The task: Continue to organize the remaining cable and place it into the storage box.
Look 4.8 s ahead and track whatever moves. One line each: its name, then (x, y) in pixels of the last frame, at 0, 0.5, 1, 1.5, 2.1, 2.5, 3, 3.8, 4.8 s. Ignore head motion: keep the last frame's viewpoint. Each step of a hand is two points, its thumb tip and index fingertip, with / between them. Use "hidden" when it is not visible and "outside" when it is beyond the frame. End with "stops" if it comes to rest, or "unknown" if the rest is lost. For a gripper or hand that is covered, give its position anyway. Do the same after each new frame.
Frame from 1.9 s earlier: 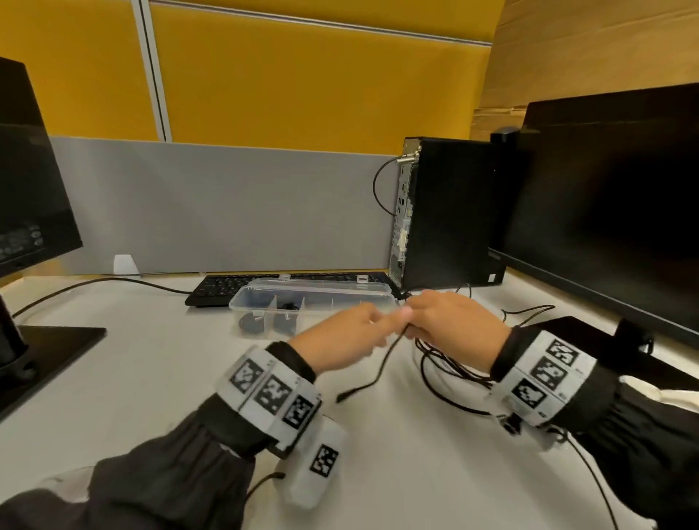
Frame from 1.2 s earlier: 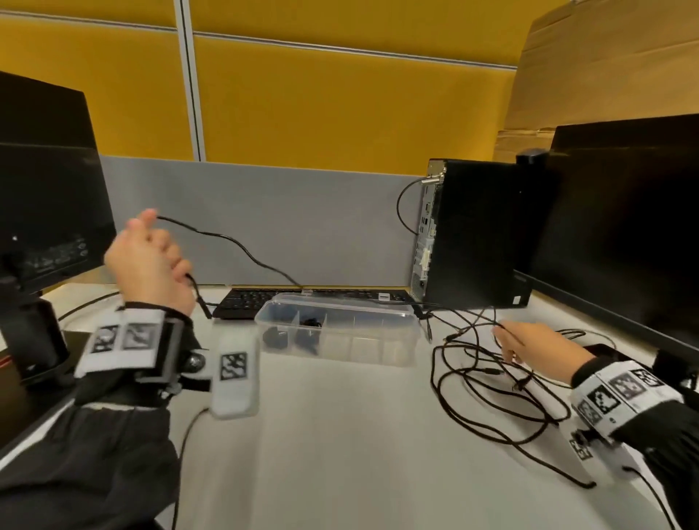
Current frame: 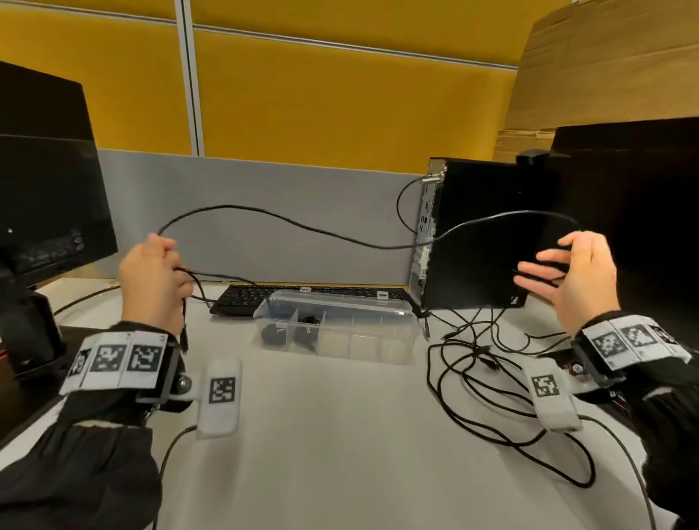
thin black USB cable: (349, 239) (311, 377) (331, 284) (279, 362) (295, 318) (272, 397) (273, 404) (343, 345) (310, 305)
left hand: (161, 240)/(172, 245) (283, 286)/(305, 290) (284, 280)/(282, 304) (262, 279)/(295, 287) (224, 262)/(246, 274) (140, 269)/(163, 273) (141, 274)/(163, 275) (280, 290)/(297, 314) (280, 280)/(310, 318)
right hand: (577, 240)/(564, 239) (480, 264)/(504, 235) (354, 301)/(361, 330) (285, 393)/(293, 391) (328, 357)/(334, 383) (370, 345)/(380, 416) (369, 493)/(375, 480) (323, 310)/(305, 332) (324, 299)/(317, 304)

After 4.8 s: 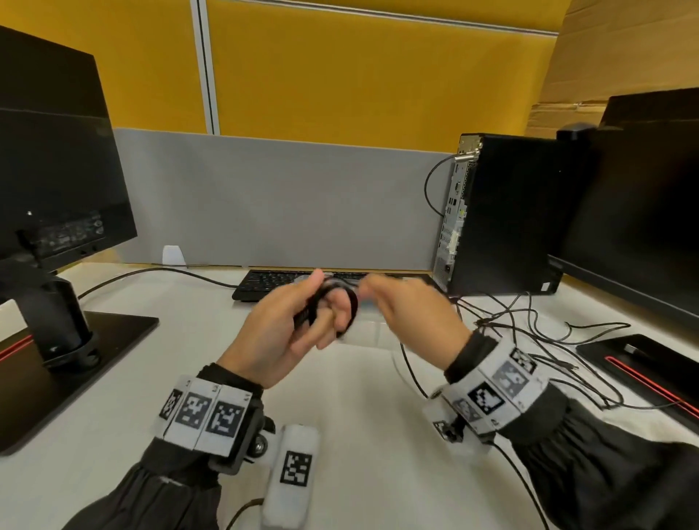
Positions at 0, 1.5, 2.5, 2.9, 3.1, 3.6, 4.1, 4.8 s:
thin black USB cable: (347, 293) (318, 290) (312, 282) (358, 329) (315, 279) (333, 284) (321, 310) (336, 301)
left hand: (319, 266)/(353, 308) (302, 257)/(347, 281) (296, 259)/(330, 256) (356, 311)/(364, 338) (295, 255)/(328, 253) (311, 262)/(339, 272) (329, 263)/(350, 307) (330, 274)/(338, 297)
right hand: (361, 286)/(351, 292) (322, 350)/(333, 361) (334, 365)/(335, 384) (361, 268)/(363, 283) (350, 346)/(357, 369) (350, 285)/(354, 303) (321, 315)/(335, 326) (361, 279)/(380, 311)

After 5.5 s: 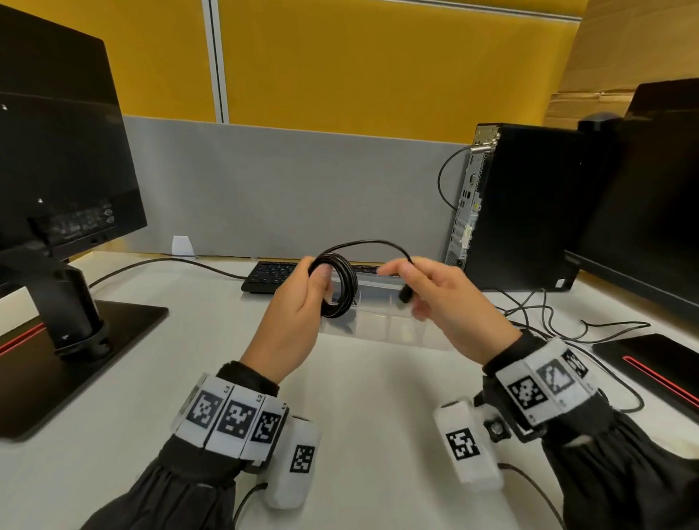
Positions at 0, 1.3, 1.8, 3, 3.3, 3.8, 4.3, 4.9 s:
thin black USB cable: (343, 284) (340, 292) (329, 288) (314, 280) (310, 278) (335, 276) (332, 281) (331, 284)
left hand: (327, 262)/(337, 288) (322, 269)/(338, 276) (315, 264)/(326, 275) (298, 255)/(301, 263) (295, 256)/(302, 266) (320, 253)/(330, 277) (318, 258)/(336, 269) (320, 259)/(331, 278)
right hand: (399, 264)/(377, 274) (357, 278)/(357, 256) (347, 275)/(340, 272) (352, 313)/(344, 312) (359, 292)/(360, 298) (367, 246)/(349, 250) (348, 261)/(332, 255) (344, 258)/(330, 286)

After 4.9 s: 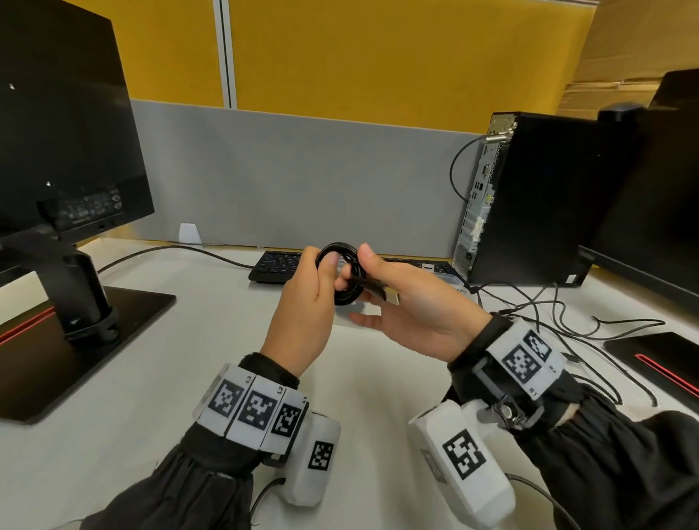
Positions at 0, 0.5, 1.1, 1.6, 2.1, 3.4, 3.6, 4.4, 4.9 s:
thin black USB cable: (343, 273) (347, 275) (349, 267) (354, 277) (346, 275) (354, 277) (374, 273) (382, 287) (380, 292)
left hand: (332, 248)/(343, 268) (338, 255)/(336, 266) (343, 253)/(347, 263) (366, 265)/(365, 274) (342, 254)/(352, 269) (348, 257)/(355, 262) (376, 262)/(377, 259) (376, 287)/(375, 282) (375, 293)/(378, 282)
right hand: (357, 247)/(343, 275) (352, 289)/(359, 291) (376, 278)/(366, 288) (384, 293)/(368, 308) (371, 282)/(363, 304) (366, 271)/(349, 264) (385, 264)/(369, 263) (381, 279)/(389, 280) (381, 293)/(391, 295)

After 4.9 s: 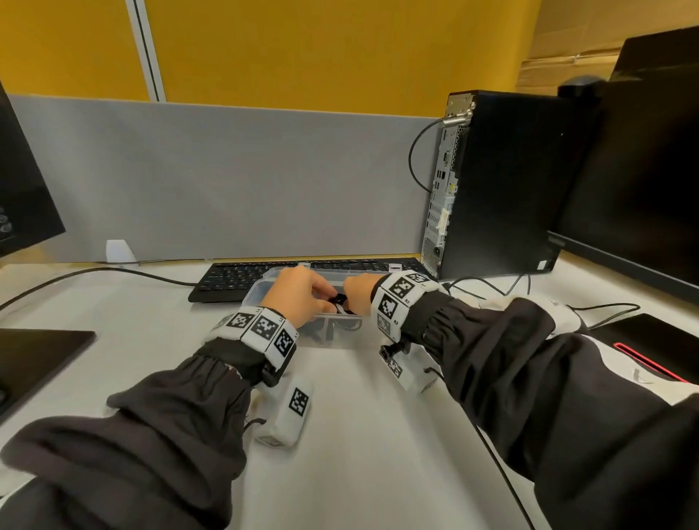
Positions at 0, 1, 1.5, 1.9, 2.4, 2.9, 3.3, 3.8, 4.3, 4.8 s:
thin black USB cable: (340, 304) (357, 331) stops
thick black cable: (676, 456) (676, 456) (689, 489) hidden outside (583, 246) (428, 298) (492, 451) outside (422, 421)
left hand: (334, 306)/(337, 293) (351, 292)/(329, 319) (352, 292)/(335, 311) (505, 363)/(505, 321) (378, 206)/(348, 228) (274, 203)/(255, 215) (306, 184)/(276, 210) (290, 235)/(281, 250) (248, 277)/(233, 294) (266, 267)/(242, 288)
right hand: (343, 303)/(355, 304) (367, 282)/(359, 283) (502, 377)/(512, 374) (534, 369)/(549, 370) (613, 257)/(635, 293) (643, 264)/(668, 293) (481, 326)/(474, 342) (479, 389)/(482, 381) (650, 309)/(651, 306) (451, 324)/(444, 324)

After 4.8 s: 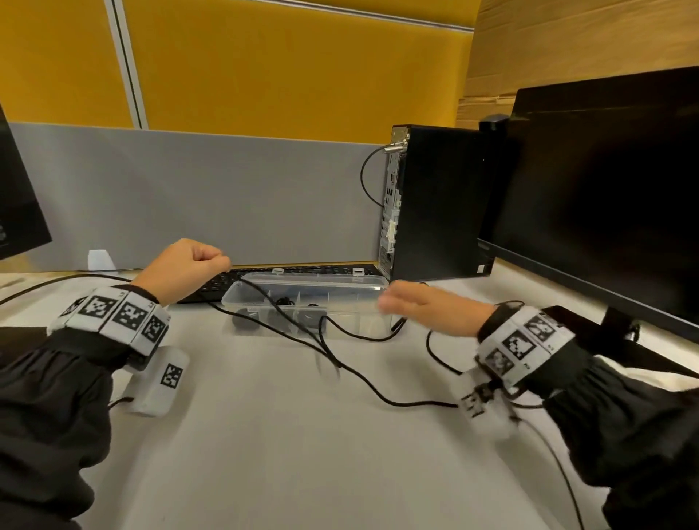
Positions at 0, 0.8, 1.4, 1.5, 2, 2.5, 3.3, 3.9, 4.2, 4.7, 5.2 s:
thick black cable: (339, 364) (329, 252) (369, 235) (360, 240) (333, 267) (307, 292) (317, 300) (314, 290) (323, 279) (314, 291) (348, 324)
left hand: (231, 263)/(211, 280) (286, 237)/(253, 269) (245, 259)/(214, 284) (256, 256)/(244, 285) (303, 269)/(286, 296) (274, 208)/(299, 198) (244, 242)/(223, 256) (266, 257)/(253, 288) (298, 277)/(293, 328) (314, 229)/(325, 224) (304, 280)/(275, 298)
right hand: (374, 303)/(374, 306) (409, 227)/(426, 195) (489, 218)/(482, 228) (467, 233)/(471, 233) (363, 263)/(370, 290) (323, 331)/(311, 325) (373, 328)/(391, 349) (347, 304)/(342, 298) (366, 261)/(360, 268) (331, 343)/(326, 358) (370, 341)/(378, 366)

